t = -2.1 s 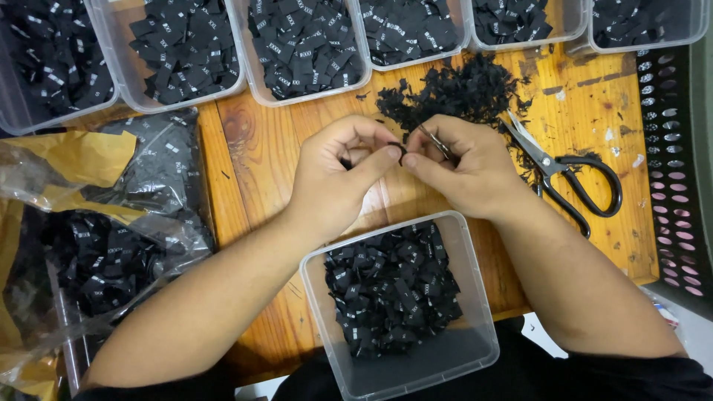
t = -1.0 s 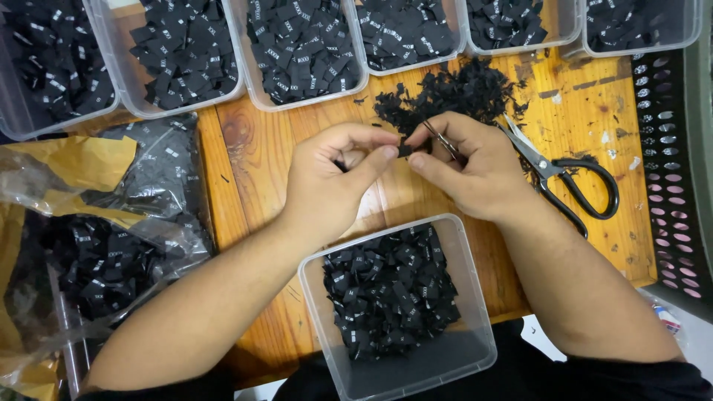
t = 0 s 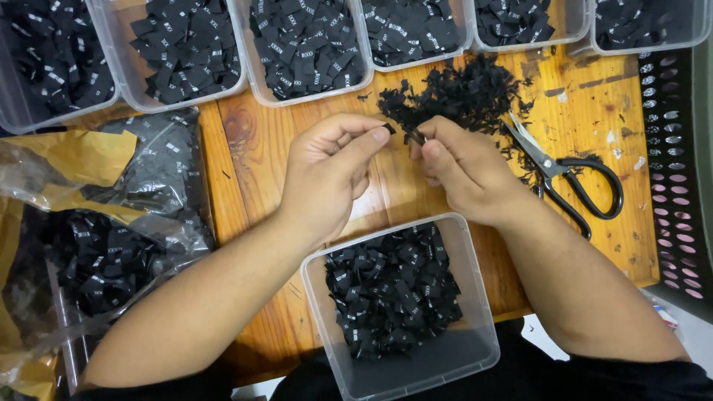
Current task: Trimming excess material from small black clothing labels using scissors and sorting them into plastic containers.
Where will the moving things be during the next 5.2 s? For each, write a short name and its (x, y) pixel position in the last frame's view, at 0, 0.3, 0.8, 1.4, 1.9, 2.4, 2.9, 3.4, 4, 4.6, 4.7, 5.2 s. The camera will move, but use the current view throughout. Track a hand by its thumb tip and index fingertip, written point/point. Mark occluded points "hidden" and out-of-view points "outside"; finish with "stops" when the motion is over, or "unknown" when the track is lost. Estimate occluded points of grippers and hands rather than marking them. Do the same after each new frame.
small dark thread snips: (418, 137) (408, 140) (407, 140) (407, 139) (408, 139) (438, 132) (452, 140) (592, 76) (604, 68) (384, 150) (403, 143) (434, 135)
black clothing label: (389, 129) (390, 128) (391, 129) (392, 131) (397, 136) (402, 140) (410, 160) hidden hidden hidden hidden hidden
black clothing label: hidden hidden hidden hidden (342, 166) (344, 168) (354, 173) (363, 177) (362, 171) (361, 170) (363, 164) (387, 139)
left hand: (380, 135)/(385, 127) (381, 137)/(387, 127) (384, 136)/(390, 127) (385, 137)/(391, 127) (389, 142)/(393, 132) (395, 146)/(400, 139) (403, 145)/(416, 160) (375, 133)/(418, 136) (350, 109)/(418, 109) (345, 106)/(408, 97) (332, 96)/(407, 100) (399, 160)/(391, 117)
right hand: (429, 140)/(408, 161) (420, 146)/(406, 164) (420, 146)/(404, 161) (424, 144)/(408, 167) (422, 141)/(408, 163) (441, 132)/(415, 149) (423, 147)/(418, 142) (554, 63)/(553, 82) (542, 64)/(551, 48) (372, 170)/(360, 152) (376, 161)/(378, 155) (398, 147)/(400, 138)

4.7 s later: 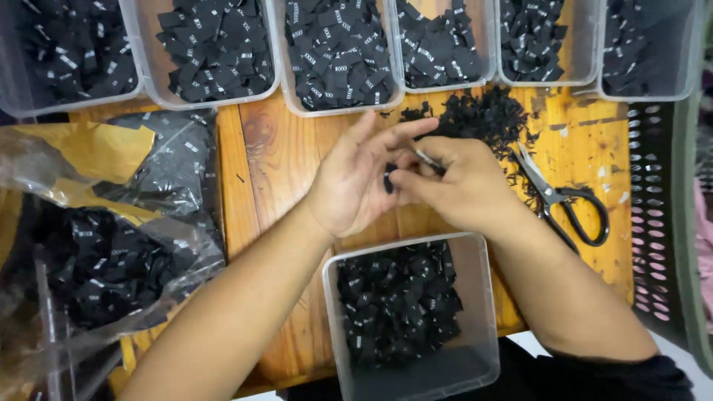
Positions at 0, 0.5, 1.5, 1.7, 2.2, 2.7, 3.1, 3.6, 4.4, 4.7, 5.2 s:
small dark thread snips: (428, 162) (456, 157) (467, 150) (456, 157) (463, 159) (462, 155) (462, 157) (449, 150) (456, 121) (454, 142) (458, 161)
black clothing label: (389, 178) (412, 156) (421, 159) (410, 164) (418, 161) (415, 153) (417, 151) (409, 148) (396, 139) (409, 153) (372, 136)
black clothing label: hidden hidden (393, 151) (393, 158) (381, 163) (381, 156) (380, 155) (373, 157) (362, 148) (369, 159) (336, 142)
left hand: (371, 112)/(437, 122) (427, 178)/(420, 136) (397, 153)/(406, 144) (403, 167)/(414, 141) (414, 162)/(412, 151) (409, 151)/(414, 138) (413, 151)/(410, 139) (406, 147)/(404, 136) (392, 138)/(394, 124) (407, 154)/(405, 139) (371, 140)/(364, 137)
right hand: (400, 176)/(402, 171) (421, 165)/(423, 157) (423, 165)/(430, 154) (412, 172)/(416, 159) (418, 170)/(421, 153) (422, 161)/(424, 155) (422, 160)/(424, 157) (454, 156)/(424, 155) (451, 132)/(425, 140) (422, 155)/(424, 146) (448, 170)/(470, 201)

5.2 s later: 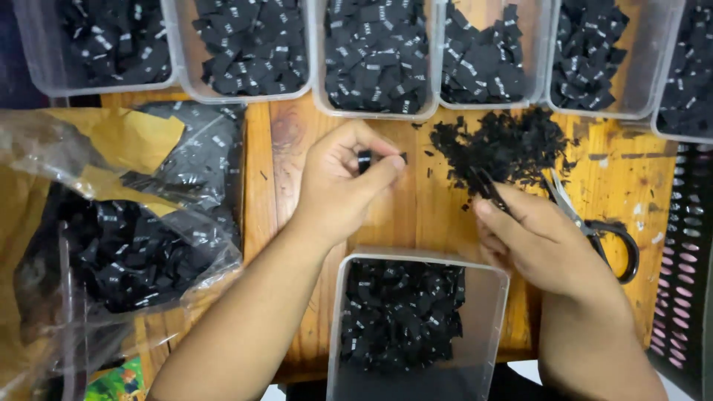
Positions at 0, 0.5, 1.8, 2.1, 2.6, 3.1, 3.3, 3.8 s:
small dark thread snips: (489, 192) (478, 162) (438, 183) stops
black clothing label: (402, 158) (422, 165) stops
black clothing label: (364, 160) (375, 169) (385, 177) stops
left hand: (401, 162)/(394, 159) (420, 171)/(422, 155) (424, 175)/(422, 165) (424, 175)/(421, 164) (426, 177)/(421, 167) stops
right hand: (477, 201)/(496, 235) (467, 168)/(450, 188) (442, 202)/(439, 211) (443, 200)/(442, 211) (443, 201)/(443, 211) (442, 199)/(440, 209) (442, 199)/(442, 211) (443, 197)/(454, 217)

